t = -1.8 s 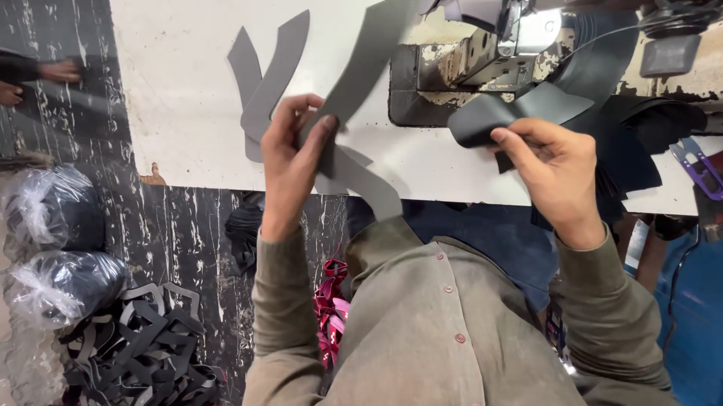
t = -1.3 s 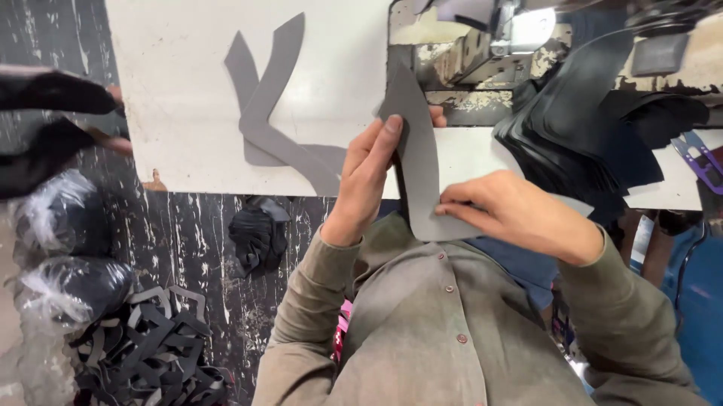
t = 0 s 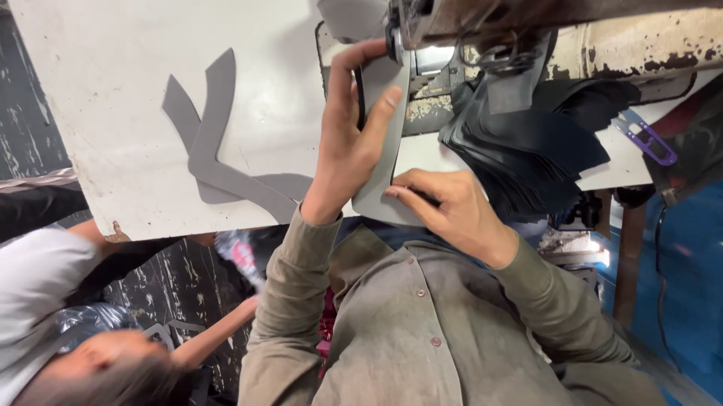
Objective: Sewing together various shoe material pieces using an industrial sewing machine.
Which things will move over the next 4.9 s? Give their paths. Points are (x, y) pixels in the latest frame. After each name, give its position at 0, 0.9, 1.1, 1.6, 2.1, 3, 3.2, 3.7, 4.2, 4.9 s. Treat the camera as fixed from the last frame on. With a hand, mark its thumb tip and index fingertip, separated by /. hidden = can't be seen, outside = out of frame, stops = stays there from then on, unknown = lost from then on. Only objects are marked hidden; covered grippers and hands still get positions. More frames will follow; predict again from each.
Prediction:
grey L-shaped shoe piece: (382, 169) (397, 106) (401, 93) (412, 74) (389, 85) (375, 5) outside (371, 26) stops
grey L-shaped shoe piece: (203, 161) (203, 161) (203, 161) (203, 161) (203, 161) (203, 161) (203, 161) (195, 145) (182, 160) (229, 204)
black L-shaped shoe piece: hidden hidden hidden hidden hidden hidden hidden (528, 84) (564, 68) (447, 120)
left hand: (396, 94)/(380, 52) (404, 121)/(382, 84) (405, 119)/(383, 80) (387, 50)/(379, 18) (381, 116)/(376, 68) (389, 61)/(387, 31) (377, 40)/(379, 15) (252, 126)/(228, 101) (185, 152)/(186, 147) (227, 194)/(242, 189)
right hand: (395, 194)/(394, 190) (425, 115)/(423, 107) (434, 95)/(442, 81) (427, 113)/(430, 108) (411, 117)/(406, 119) (421, 80)/(412, 83) (426, 82)/(416, 80) (545, 99)/(557, 109) (559, 95)/(563, 98) (461, 129)/(469, 127)

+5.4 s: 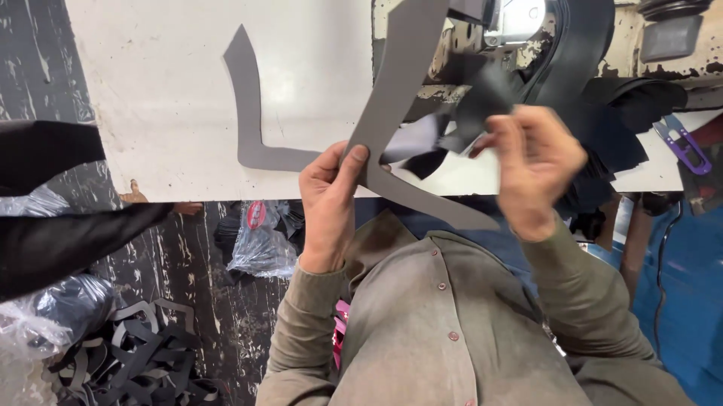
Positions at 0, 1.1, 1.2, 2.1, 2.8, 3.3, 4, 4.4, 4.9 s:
grey L-shaped shoe piece: (371, 141) (482, 181) (483, 183) (473, 146) (500, 125) (525, 89) (576, 39) (570, 34) (546, 46)
black L-shaped shoe piece: (479, 111) (426, 180) (426, 194) hidden (440, 70) (440, 72) (453, 78) hidden hidden
black L-shaped shoe piece: (427, 158) (366, 83) stops
left hand: (359, 150)/(374, 144) (435, 104)/(465, 83) (447, 99)/(471, 76) (463, 52)/(464, 39) (473, 70)/(464, 29) (473, 66)/(461, 29) (486, 76)/(473, 38) (473, 28)/outside (478, 45)/(478, 7)
right hand: (501, 119)/(499, 126) (468, 216)/(458, 208) (464, 215)/(454, 209) (439, 181)/(433, 179) (470, 164)/(469, 161) (488, 121)/(485, 118) (571, 80)/(549, 56) (502, 97)/(502, 93) (478, 130)/(464, 127)

